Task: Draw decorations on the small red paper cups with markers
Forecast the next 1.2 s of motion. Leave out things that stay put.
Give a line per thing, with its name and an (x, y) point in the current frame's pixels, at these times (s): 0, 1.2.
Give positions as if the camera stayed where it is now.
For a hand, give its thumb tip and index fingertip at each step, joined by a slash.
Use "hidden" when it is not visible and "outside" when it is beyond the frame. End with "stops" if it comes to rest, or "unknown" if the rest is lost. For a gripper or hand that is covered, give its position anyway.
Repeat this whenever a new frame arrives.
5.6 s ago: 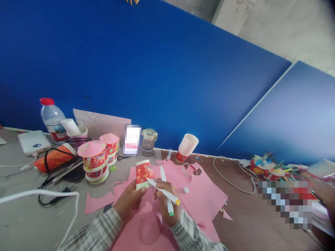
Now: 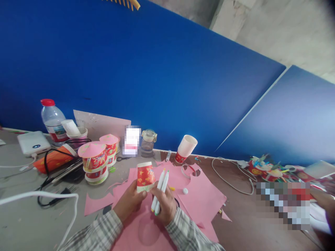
white marker with yellow end: (158, 192) (166, 184)
white marker with green end: (162, 194) (170, 186)
right hand: (152, 200)/(149, 190) (160, 185)/(158, 181)

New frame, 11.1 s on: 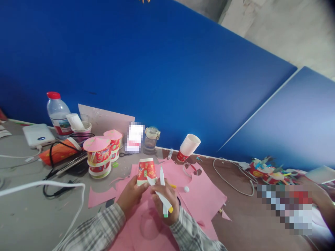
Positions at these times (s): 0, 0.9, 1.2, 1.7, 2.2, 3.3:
white marker with yellow end: (161, 195) (164, 191) (164, 193) (165, 193) (164, 191) (161, 187)
white marker with green end: (164, 192) (167, 189) (166, 191) (169, 191) (169, 189) (170, 185)
right hand: (155, 193)/(151, 192) (158, 189)/(156, 183) (157, 191)/(154, 186) (160, 190)/(156, 186) (158, 189)/(159, 183) (157, 189)/(158, 181)

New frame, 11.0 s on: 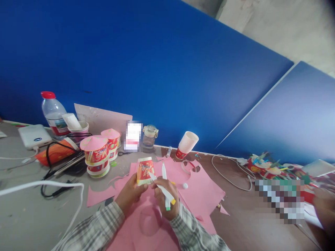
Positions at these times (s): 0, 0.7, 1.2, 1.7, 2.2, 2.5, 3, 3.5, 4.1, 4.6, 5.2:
white marker with yellow end: (163, 189) (164, 186) (164, 189) (164, 187) (162, 190) (161, 191) (161, 190) (166, 188) (164, 188) (163, 191) (160, 198)
right hand: (157, 188)/(153, 184) (158, 186)/(155, 181) (158, 188)/(155, 182) (159, 187)/(155, 182) (156, 190)/(153, 184) (155, 190)/(152, 184) (155, 190)/(152, 185) (161, 187)/(159, 180) (159, 186)/(156, 181) (157, 189)/(155, 184) (154, 196)/(152, 188)

